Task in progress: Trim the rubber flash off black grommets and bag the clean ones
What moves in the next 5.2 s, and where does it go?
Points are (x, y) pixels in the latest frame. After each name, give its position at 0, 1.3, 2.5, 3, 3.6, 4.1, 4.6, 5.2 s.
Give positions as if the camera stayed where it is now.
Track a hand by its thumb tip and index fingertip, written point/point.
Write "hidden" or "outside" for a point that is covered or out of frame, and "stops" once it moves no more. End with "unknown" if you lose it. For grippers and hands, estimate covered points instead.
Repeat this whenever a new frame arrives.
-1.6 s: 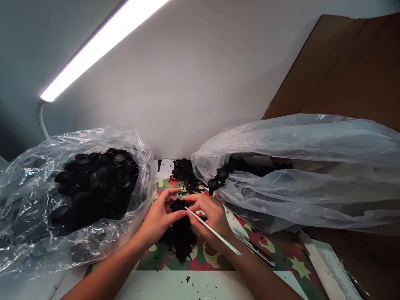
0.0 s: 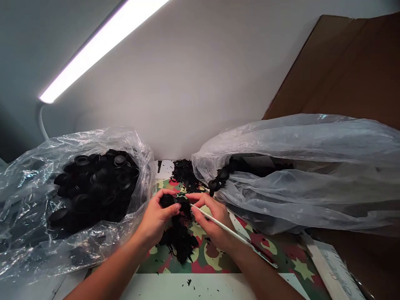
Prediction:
white-handled trimming knife: (220, 225) (223, 205) (227, 220) (194, 218) (200, 224) (179, 230) (182, 234) (215, 241)
black ribbed rubber grommet: (180, 204) (178, 200) (178, 204) (183, 209) (182, 209) (183, 213) (181, 209) (180, 208)
left hand: (184, 205)/(174, 195) (176, 203)/(170, 187) (181, 208)/(184, 197) (190, 223)/(193, 202) (189, 214)/(187, 209) (187, 212)/(190, 212) (188, 210)/(185, 209) (184, 207)/(184, 205)
right hand: (194, 207)/(195, 213) (194, 202)/(197, 209) (207, 201)/(198, 203) (192, 215)/(189, 209) (188, 211)/(183, 205) (197, 211)/(190, 217) (194, 214)/(189, 219) (198, 206)/(188, 209)

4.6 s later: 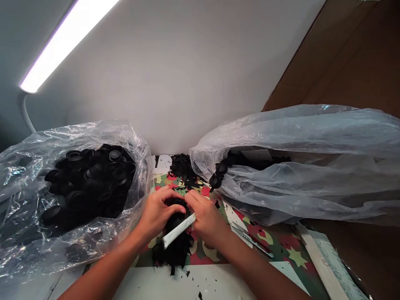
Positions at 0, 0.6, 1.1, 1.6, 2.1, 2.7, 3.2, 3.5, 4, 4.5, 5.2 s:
white-handled trimming knife: (179, 229) (213, 235) (183, 224) (199, 196) (184, 231) (207, 199) (183, 233) (175, 230) (200, 191) (214, 189) (216, 228)
left hand: (185, 205)/(183, 204) (182, 202)/(181, 200) (181, 204)/(184, 203) (176, 206)/(177, 199) (179, 208)/(182, 209) (187, 211)/(183, 203) (173, 211)/(176, 212) (172, 211)/(177, 213) (185, 209)/(181, 197) (186, 207)/(180, 196) (182, 201)/(174, 197)
right hand: (191, 209)/(186, 214) (195, 201)/(185, 204) (189, 203)/(182, 208) (195, 193)/(192, 197) (186, 206)/(178, 206) (199, 193)/(193, 197) (184, 208)/(176, 209) (185, 208)/(180, 215) (192, 196)/(192, 202) (200, 190)/(190, 203) (188, 207)/(188, 213)

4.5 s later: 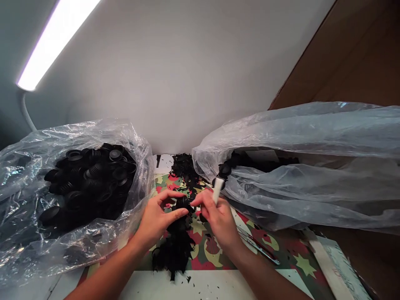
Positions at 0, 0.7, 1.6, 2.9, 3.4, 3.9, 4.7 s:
white-handled trimming knife: (217, 192) (219, 234) (205, 206) (180, 226) (167, 271) (203, 216) (209, 213)
black ribbed rubber grommet: (182, 204) (179, 201) (175, 199) (180, 204) (159, 193) (170, 202) (181, 203)
left hand: (187, 210)/(182, 198) (183, 203)/(176, 199) (174, 200)/(171, 192) (184, 210)/(182, 216) (163, 183)/(164, 194) (169, 188)/(170, 199) (187, 211)/(184, 197)
right hand: (203, 192)/(192, 206) (189, 210)/(190, 216) (199, 196)/(198, 205) (184, 206)/(189, 218) (176, 220)/(179, 236) (193, 199)/(189, 206) (188, 207)/(191, 222)

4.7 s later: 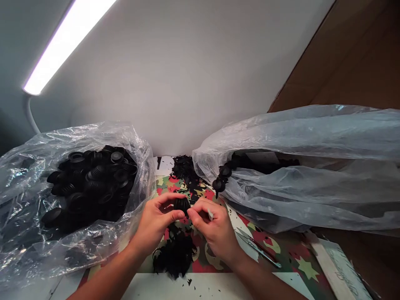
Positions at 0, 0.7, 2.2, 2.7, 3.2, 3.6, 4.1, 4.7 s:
white-handled trimming knife: (209, 214) (203, 224) (205, 198) (192, 223) (192, 220) (220, 190) (213, 205) (237, 203)
black ribbed rubber grommet: (181, 205) (178, 213) (177, 208) (175, 207) (177, 209) (177, 209) (164, 206) hidden
left hand: (187, 212)/(185, 199) (186, 213)/(188, 214) (181, 203)/(179, 209) (180, 204)/(180, 211) (177, 208)/(183, 214) (181, 207)/(180, 211) (168, 211)/(174, 201) (124, 152)/(127, 157)
right hand: (189, 209)/(192, 224) (188, 210)/(182, 208) (185, 205)/(189, 218) (191, 209)/(185, 216) (194, 214)/(190, 220) (203, 193)/(203, 195) (200, 204)/(193, 214) (223, 189)/(208, 197)

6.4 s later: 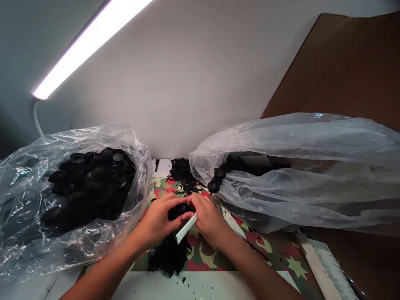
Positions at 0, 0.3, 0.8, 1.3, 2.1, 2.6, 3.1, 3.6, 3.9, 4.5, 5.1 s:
white-handled trimming knife: (187, 227) (187, 229) (191, 241) (185, 229) (186, 235) (212, 224) (186, 235) (205, 201) (214, 210) (212, 203) (238, 209)
black ribbed rubber grommet: (179, 210) (178, 209) (178, 206) (171, 197) (181, 209) (180, 208) (179, 208) (178, 206) (175, 203) (186, 206) (183, 200)
left hand: (187, 214)/(191, 203) (183, 216)/(187, 209) (183, 208)/(183, 209) (176, 194)/(171, 195) (181, 210)/(186, 213) (181, 206)/(182, 207) (176, 206)/(184, 210) (178, 206)/(183, 207) (181, 202)/(179, 201) (192, 215)/(186, 201) (184, 201)/(179, 194)
right hand: (184, 208)/(187, 209) (187, 210)/(187, 215) (185, 209)/(188, 221) (185, 207)/(187, 219) (196, 202)/(191, 209) (198, 200)/(193, 202) (191, 208)/(186, 212) (199, 195)/(201, 201) (191, 203)/(190, 214) (188, 203)/(191, 214) (214, 191)/(196, 203)

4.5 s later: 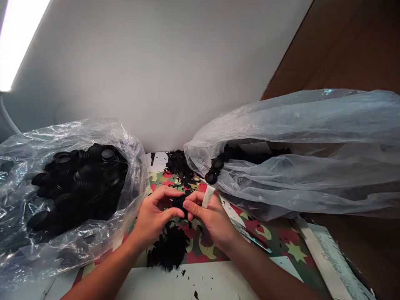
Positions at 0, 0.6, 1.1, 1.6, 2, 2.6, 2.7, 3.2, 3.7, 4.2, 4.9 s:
white-handled trimming knife: (208, 197) (235, 203) (218, 236) (214, 240) (220, 203) (218, 200) (233, 200) (196, 237) (178, 240) (185, 260) (182, 217)
black ribbed rubber grommet: (180, 203) (177, 197) (177, 197) (177, 199) (165, 190) (178, 197) (174, 202) (176, 203) (176, 204) (171, 206) (160, 190)
left hand: (187, 211)/(181, 197) (178, 198)/(173, 190) (177, 199)/(172, 193) (181, 201)/(176, 198) (163, 192)/(162, 185) (172, 195)/(175, 193) (177, 200)/(181, 199) (176, 208)/(180, 181) (180, 214)/(187, 199) (178, 212)/(181, 214) (164, 196)/(165, 182)
right hand: (182, 200)/(186, 211) (210, 186)/(191, 199) (185, 207)/(185, 211) (188, 200)/(185, 208) (200, 186)/(197, 192) (195, 192)/(198, 200) (197, 191)/(196, 195) (178, 208)/(172, 196) (177, 205)/(181, 208) (179, 209)/(185, 221) (182, 201)/(181, 208)

